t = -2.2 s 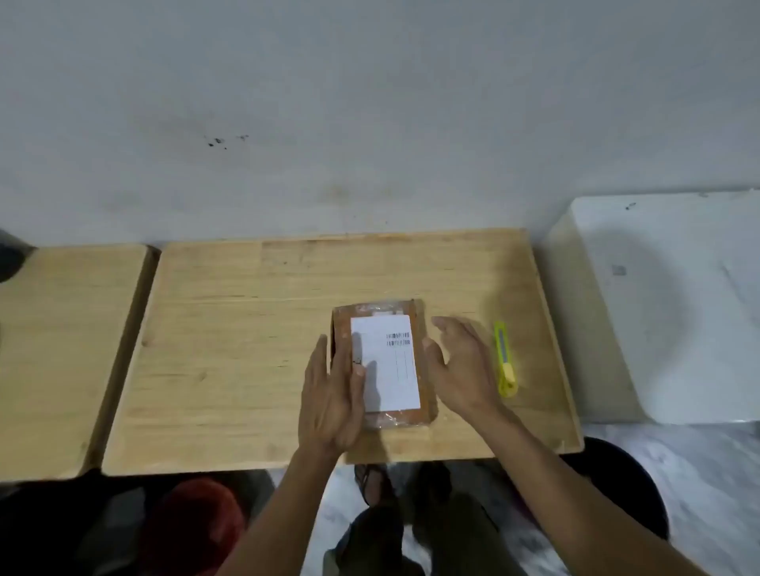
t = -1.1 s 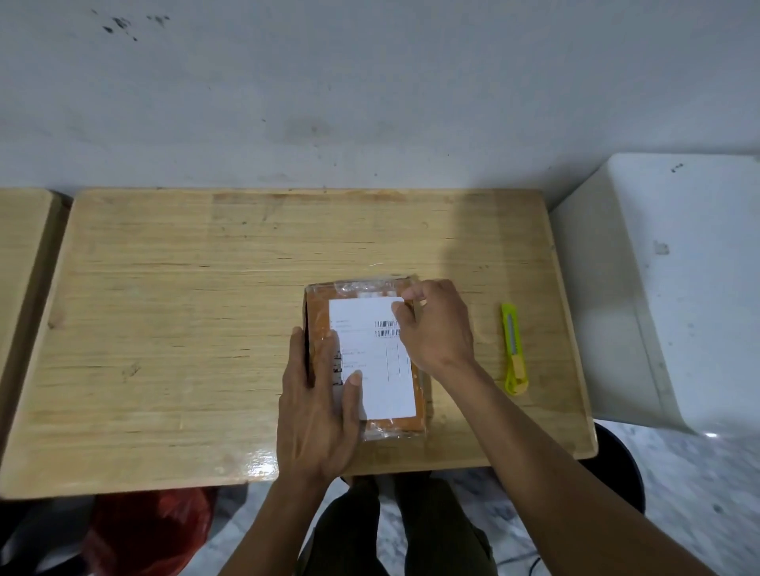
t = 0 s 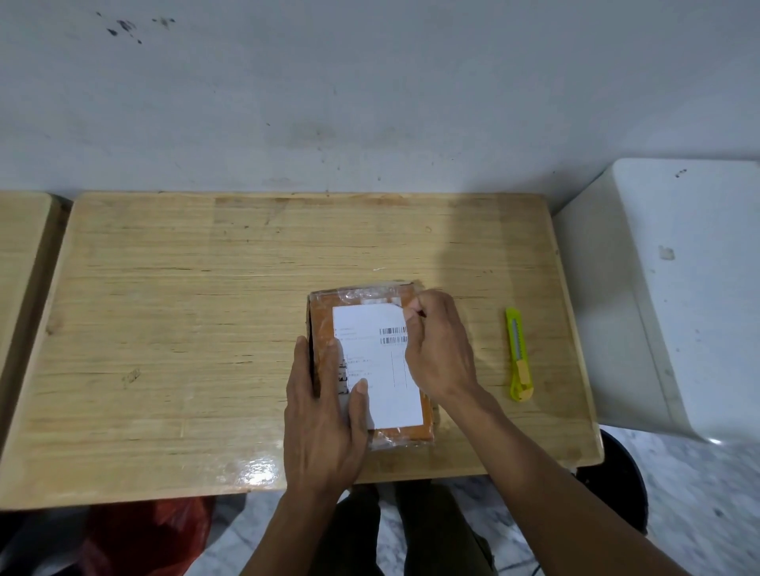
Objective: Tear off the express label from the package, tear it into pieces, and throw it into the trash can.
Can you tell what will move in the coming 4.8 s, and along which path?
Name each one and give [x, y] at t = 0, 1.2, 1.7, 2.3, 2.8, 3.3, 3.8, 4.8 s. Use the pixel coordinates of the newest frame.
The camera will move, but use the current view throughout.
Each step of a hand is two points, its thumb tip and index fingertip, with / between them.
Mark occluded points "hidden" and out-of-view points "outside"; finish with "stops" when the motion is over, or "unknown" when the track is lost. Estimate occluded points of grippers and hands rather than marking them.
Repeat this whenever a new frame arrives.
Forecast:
brown taped cardboard package: [370, 365] [371, 365] [371, 365] [370, 364] [371, 364] [371, 366] [383, 392] [383, 392]
white express label: [378, 366] [377, 370] [378, 369] [378, 369] [380, 363] [393, 299] [441, 359] [545, 410]
left hand: [358, 385]/[330, 340] [357, 384]/[324, 337] [357, 392]/[321, 342] [360, 392]/[322, 344] [375, 396]/[325, 343] [378, 400]/[323, 345] [361, 378]/[332, 327] [487, 390]/[445, 348]
right hand: [413, 311]/[413, 313] [400, 331]/[408, 314] [402, 320]/[407, 321] [378, 326]/[380, 312] [395, 314]/[397, 311] [441, 272]/[448, 286] [470, 287]/[478, 291] [584, 410]/[588, 366]

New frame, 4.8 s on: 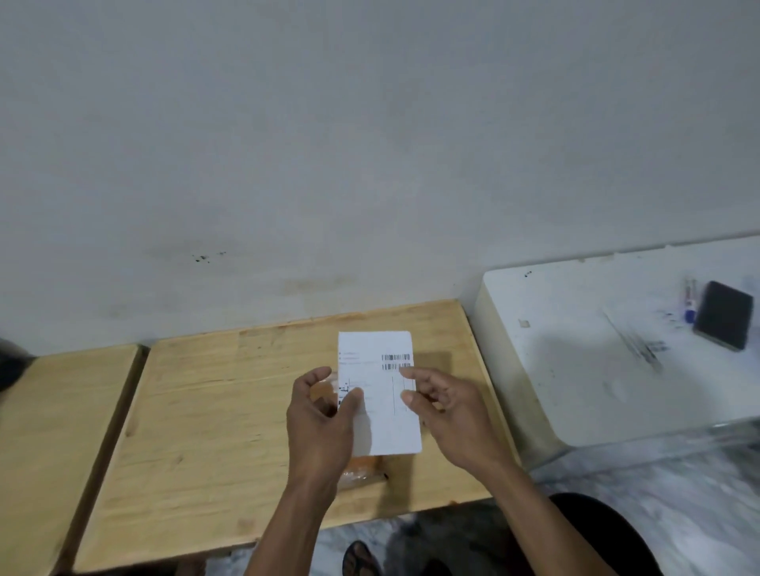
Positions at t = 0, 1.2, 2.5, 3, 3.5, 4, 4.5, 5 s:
white express label: [379, 393] [373, 420] [333, 420] [350, 426] [355, 395] [554, 437] [693, 575] [679, 575]
torn white label piece: hidden hidden hidden hidden [526, 455] [749, 542] outside outside
left hand: [356, 390]/[335, 372] [361, 398]/[360, 404] [331, 403]/[333, 407] [339, 397]/[341, 411] [341, 372]/[341, 374] [536, 425]/[532, 434] [687, 568]/[665, 571] [680, 568]/[663, 553]
right hand: [404, 395]/[399, 373] [386, 401]/[383, 399] [372, 388]/[367, 390] [367, 398]/[362, 408] [567, 455]/[555, 460] outside outside outside

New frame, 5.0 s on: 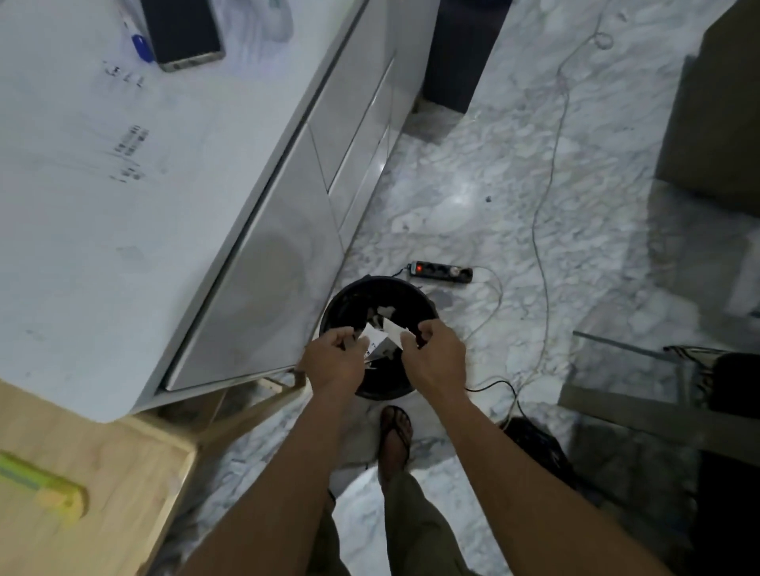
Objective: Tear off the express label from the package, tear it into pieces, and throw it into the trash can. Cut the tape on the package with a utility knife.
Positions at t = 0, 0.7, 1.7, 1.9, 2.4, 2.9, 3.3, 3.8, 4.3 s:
yellow-green utility knife: [36, 483] [36, 483] [36, 483] [36, 483] [19, 482] [77, 449] [72, 468] [5, 519] outside
left hand: [366, 337]/[355, 334] [345, 329]/[315, 317] outside outside outside outside outside outside outside
right hand: [406, 332]/[419, 330] [424, 322]/[447, 298] outside outside outside [21, 509]/[6, 479] [19, 534]/[3, 526] outside outside

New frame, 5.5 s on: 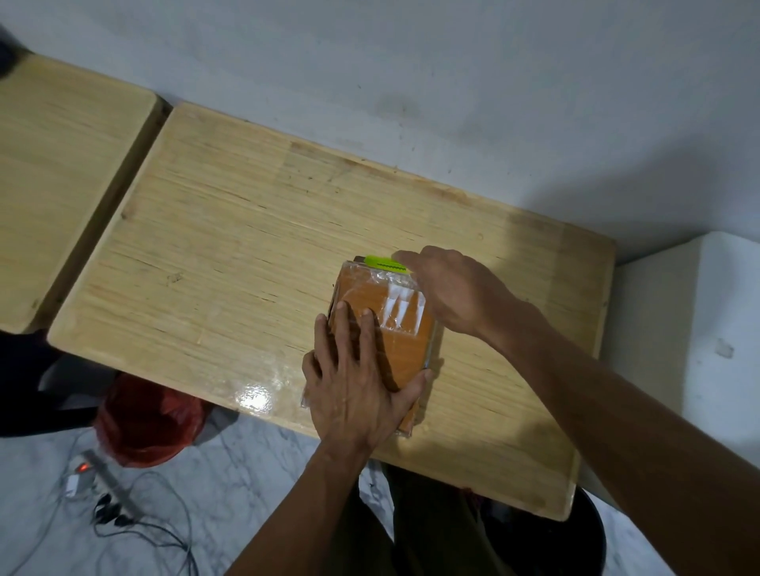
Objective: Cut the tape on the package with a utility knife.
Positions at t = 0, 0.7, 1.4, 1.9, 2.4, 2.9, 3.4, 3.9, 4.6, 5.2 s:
yellow-green utility knife: [393, 266] [391, 266] [404, 271] [404, 273] [440, 282] [472, 294] [495, 306] [469, 353] [439, 414] [453, 299]
left hand: [427, 369]/[362, 314] [425, 369]/[361, 314] [428, 370]/[361, 313] [430, 369]/[362, 312] [430, 371]/[362, 311] [433, 378]/[370, 315] [434, 379]/[370, 314] [404, 354]/[374, 312] [394, 290]/[394, 267] [335, 341]/[312, 281]
right hand: [430, 280]/[397, 251] [428, 280]/[394, 243] [441, 280]/[414, 248] [440, 278]/[419, 255] [479, 292]/[455, 269] [520, 307]/[484, 278] [528, 329]/[499, 293] [452, 366]/[457, 374] [414, 415]/[407, 421] [443, 314]/[451, 317]

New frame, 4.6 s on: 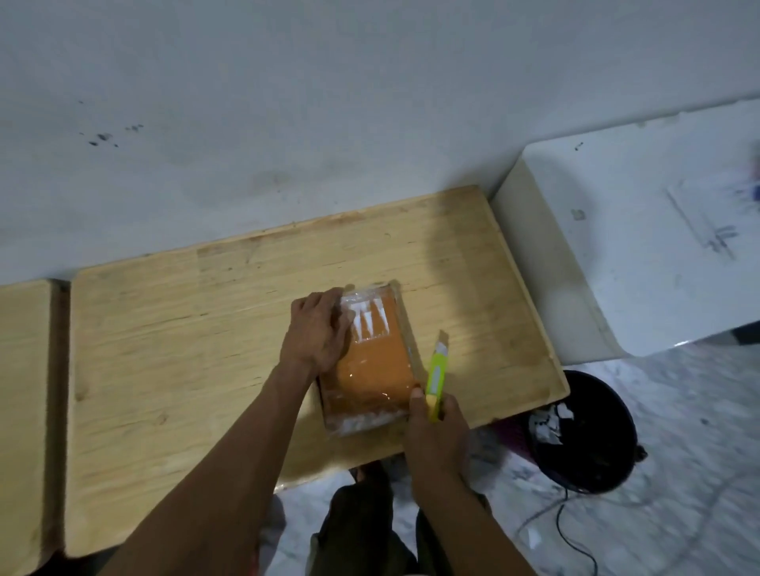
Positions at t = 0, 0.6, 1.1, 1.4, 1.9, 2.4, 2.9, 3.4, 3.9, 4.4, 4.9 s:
yellow-green utility knife: [437, 376] [399, 286] [416, 278] [437, 324] [418, 319] [415, 317] [420, 336] [427, 357] [443, 393] [478, 329] [473, 314]
left hand: [349, 310]/[339, 295] [329, 375]/[283, 342] [352, 370]/[301, 349] [364, 344]/[316, 308] [362, 346]/[323, 311] stops
right hand: [419, 389]/[418, 397] [394, 305]/[401, 304] [414, 291]/[421, 291] [439, 334]/[437, 320] [429, 337]/[430, 298] [424, 344]/[423, 296] [430, 374]/[430, 320] [441, 392]/[440, 342] [456, 421]/[453, 374] [489, 341]/[478, 347] [485, 327]/[483, 327]

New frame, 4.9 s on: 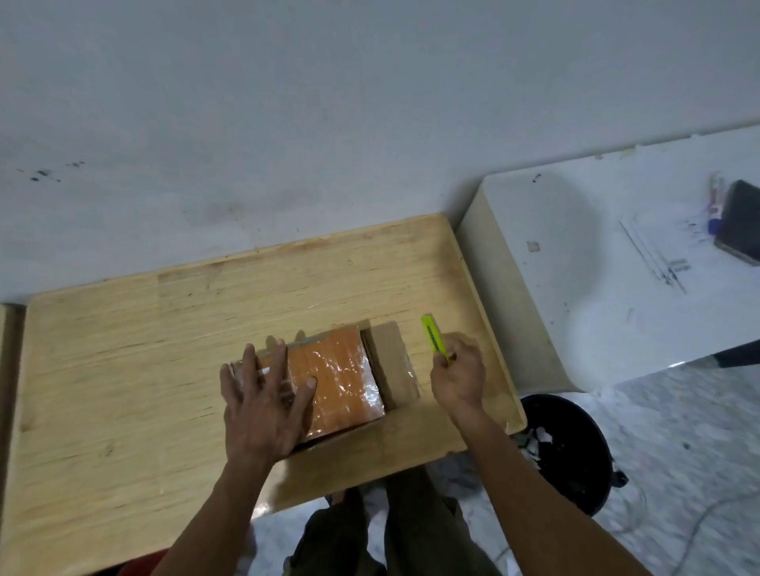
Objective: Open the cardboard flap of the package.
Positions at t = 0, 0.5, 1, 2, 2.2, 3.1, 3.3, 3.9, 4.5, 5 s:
brown taped cardboard package: [312, 388] [311, 387] [309, 395] [303, 356] [304, 345] [310, 383] [310, 385] [308, 371] [304, 374] [301, 380]
left hand: [310, 384]/[277, 343] [289, 385]/[246, 355] [255, 416]/[212, 397] [239, 299]/[227, 294] [295, 341]/[273, 312] [306, 418]/[283, 381] [305, 423]/[281, 389] [308, 406]/[279, 374] [249, 404]/[216, 395] [303, 487]/[277, 440]
right hand: [441, 358]/[439, 357] [403, 355]/[407, 344] [374, 384]/[367, 369] [354, 249]/[342, 268] [348, 262]/[337, 273] [337, 408]/[343, 369] [336, 407]/[344, 370] [335, 390]/[338, 357] [373, 367]/[382, 345] [349, 472]/[360, 422]

